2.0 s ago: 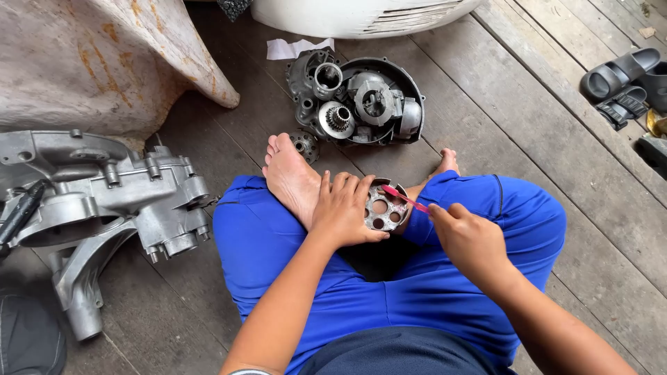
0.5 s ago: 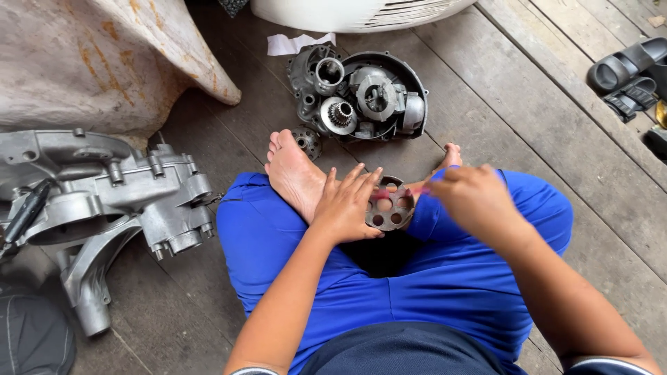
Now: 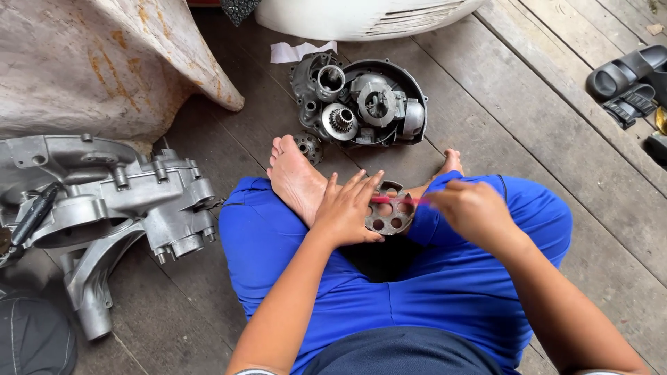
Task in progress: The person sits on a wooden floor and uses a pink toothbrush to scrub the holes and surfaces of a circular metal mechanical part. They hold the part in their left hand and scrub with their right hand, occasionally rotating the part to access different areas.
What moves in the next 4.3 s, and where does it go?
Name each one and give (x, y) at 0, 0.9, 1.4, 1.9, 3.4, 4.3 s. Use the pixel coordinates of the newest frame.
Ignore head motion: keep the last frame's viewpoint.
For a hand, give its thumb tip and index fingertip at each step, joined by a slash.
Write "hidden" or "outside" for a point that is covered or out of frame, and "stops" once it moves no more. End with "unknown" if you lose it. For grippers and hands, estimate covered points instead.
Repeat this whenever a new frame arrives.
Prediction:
pink toothbrush: (411, 201) (411, 208) (406, 213) (412, 195) (418, 217) (433, 229)
left hand: (376, 242)/(380, 173) (379, 242)/(382, 177) (379, 244)/(383, 177) (381, 244)/(381, 175) (400, 238)/(401, 179) (399, 244)/(402, 184)
right hand: (436, 204)/(432, 207) (427, 211)/(424, 207) (423, 213)/(421, 210) (433, 200)/(431, 197) (444, 230)/(437, 225) (458, 242)/(454, 238)

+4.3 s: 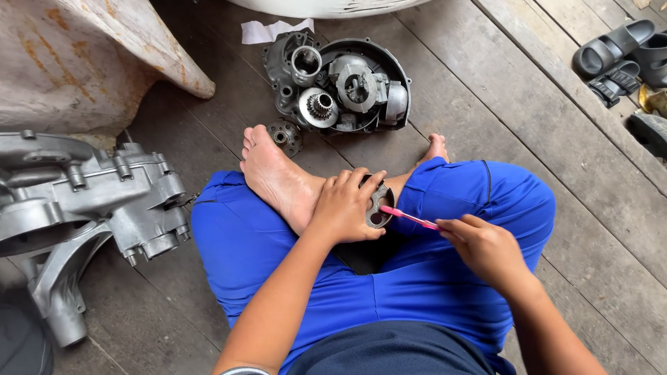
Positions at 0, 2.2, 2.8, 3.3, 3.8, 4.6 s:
pink toothbrush: (415, 219) (411, 214) (415, 218) (390, 190) (363, 164) (363, 192)
round metal part with holes: (373, 204) (370, 264) (370, 194) (345, 161) (338, 161) (327, 158)
left hand: (381, 236)/(382, 174) outside (378, 222)/(376, 157) (327, 148)/(352, 142) (310, 128)/(339, 129) (291, 143)/(331, 132)
right hand: (441, 232)/(436, 228) (436, 229)/(433, 222) (435, 238)/(436, 233) (408, 199)/(403, 195) (382, 181)/(375, 169) (379, 205)/(379, 197)

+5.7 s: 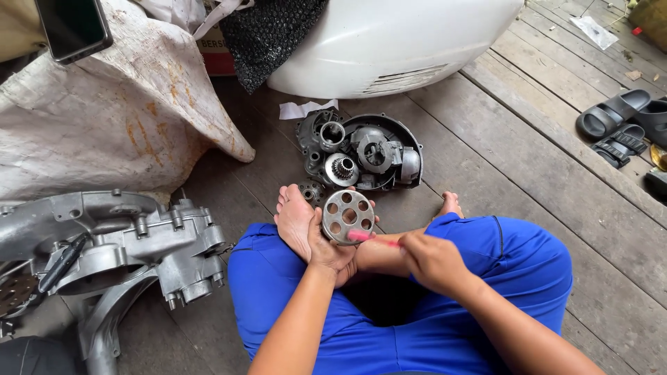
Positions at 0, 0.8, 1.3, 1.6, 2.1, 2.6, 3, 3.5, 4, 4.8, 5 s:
pink toothbrush: (384, 241) (381, 242) (374, 244) (378, 228) (392, 219) (377, 240) (373, 241) (381, 218) (389, 217) (384, 225) (372, 233)
round metal part with holes: (348, 217) (347, 219) (347, 220) (355, 220) (349, 217) (342, 211) (350, 211) (364, 221) (345, 213) (342, 215) (360, 223)
left hand: (316, 205)/(350, 193) (315, 210)/(354, 190) (316, 209)/(355, 189) (330, 201)/(356, 195) (324, 210)/(353, 194) (314, 205)/(345, 194) (324, 199)/(359, 194) (338, 204)/(369, 194) (312, 206)/(348, 195) (308, 203)/(343, 192) (335, 199)/(361, 200)
right hand: (404, 246)/(406, 243) (398, 250)/(404, 251) (394, 251)/(401, 252) (400, 239)/(399, 237) (410, 231)/(412, 235) (396, 253)/(399, 258) (394, 254)/(396, 256) (398, 233)/(402, 235) (402, 235)/(410, 240) (400, 239)/(407, 241) (388, 246)/(395, 247)

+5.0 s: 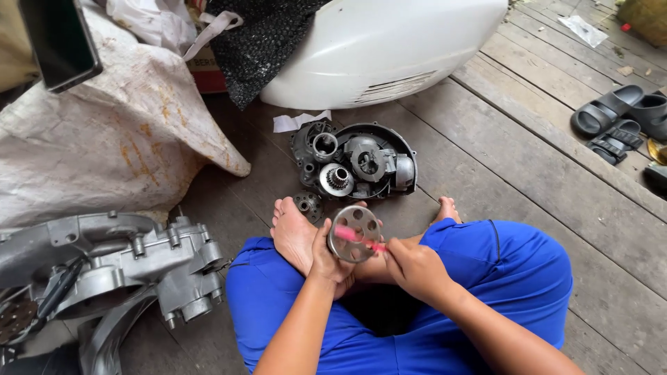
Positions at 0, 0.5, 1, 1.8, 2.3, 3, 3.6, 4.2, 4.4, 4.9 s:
pink toothbrush: (369, 243) (385, 223) (362, 258) (383, 247) (382, 245) (371, 270) (379, 235) (375, 256) (381, 248) (379, 248)
round metal part with holes: (354, 233) (346, 234) (341, 230) (339, 229) (336, 229) (335, 226) (340, 228) (343, 232) stops
left hand: (328, 210)/(355, 210) (322, 215)/(345, 209) (308, 223)/(340, 204) (300, 217)/(340, 196) (301, 221)/(337, 198) (297, 219)/(334, 196) (306, 220)/(342, 197) (315, 220)/(350, 204) stops
right hand: (385, 254)/(393, 255) (399, 237)/(404, 239) (380, 267)/(385, 268) (397, 260)/(407, 261) (397, 255)/(406, 256) (387, 275)/(390, 272) (399, 253)/(378, 234) (398, 267)/(372, 253) (399, 266)/(380, 244) (398, 267)/(380, 247)

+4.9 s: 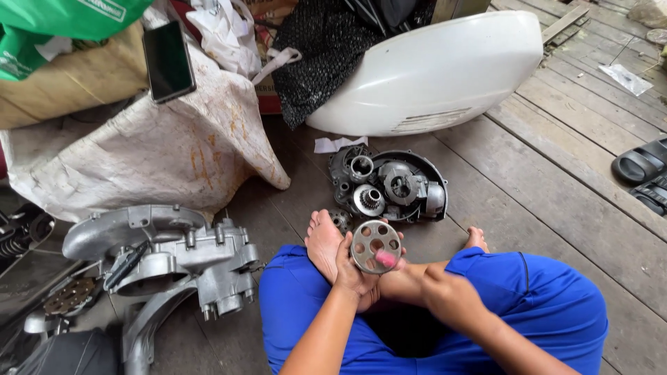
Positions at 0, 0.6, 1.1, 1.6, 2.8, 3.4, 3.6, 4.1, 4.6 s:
pink toothbrush: (406, 268) (407, 258) (409, 256) (400, 258) (393, 266) (406, 250) (405, 253) (410, 246) (394, 282)
round metal part with holes: (375, 247) (376, 247) (375, 244) (380, 248) (384, 253) (386, 254) (385, 256) (382, 249) (378, 246)
left hand: (350, 232)/(386, 225) (352, 232)/(387, 224) (350, 232)/(381, 222) (359, 234)/(385, 224) (364, 228)/(389, 230) (365, 225)/(390, 229) (364, 227)/(388, 232) (357, 228)/(382, 226) (353, 233)/(385, 224)
right hand: (424, 288)/(407, 266) (423, 278)/(409, 252) (420, 277)/(406, 248) (414, 279)/(399, 253) (403, 279)/(385, 261) (418, 269)/(403, 248) (418, 270)/(402, 252) (420, 267)/(406, 245) (403, 290)/(403, 280)

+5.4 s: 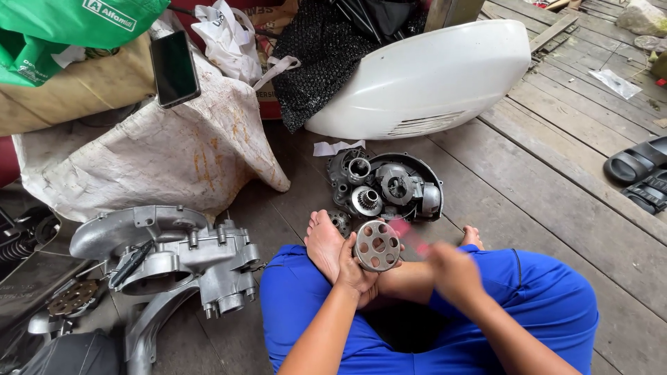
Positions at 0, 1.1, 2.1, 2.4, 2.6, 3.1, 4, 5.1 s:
pink toothbrush: (417, 243) (387, 284) (383, 285) (406, 250) (389, 297) (424, 286) (427, 266) (427, 266)
round metal part with holes: (377, 245) (377, 247) (372, 247) (370, 244) (368, 250) (392, 276) stops
black smartphone: (175, 69) (175, 69) (175, 69) (175, 69) (175, 69) (175, 69) (191, 76) (177, 56)
left hand: (355, 232)/(376, 224) (353, 234)/(383, 226) (348, 233)/(372, 227) (346, 227)/(367, 224) (343, 239)/(369, 222) (403, 324)/(390, 244) (211, 76)/(151, 68) (205, 81)/(143, 62)
right hand: (432, 257)/(431, 256) (403, 285)/(410, 287) (396, 289)/(405, 287) (420, 264)/(424, 262) (396, 300)/(403, 301) (439, 288)/(444, 288) (437, 272)/(446, 279) (438, 274)/(449, 282)

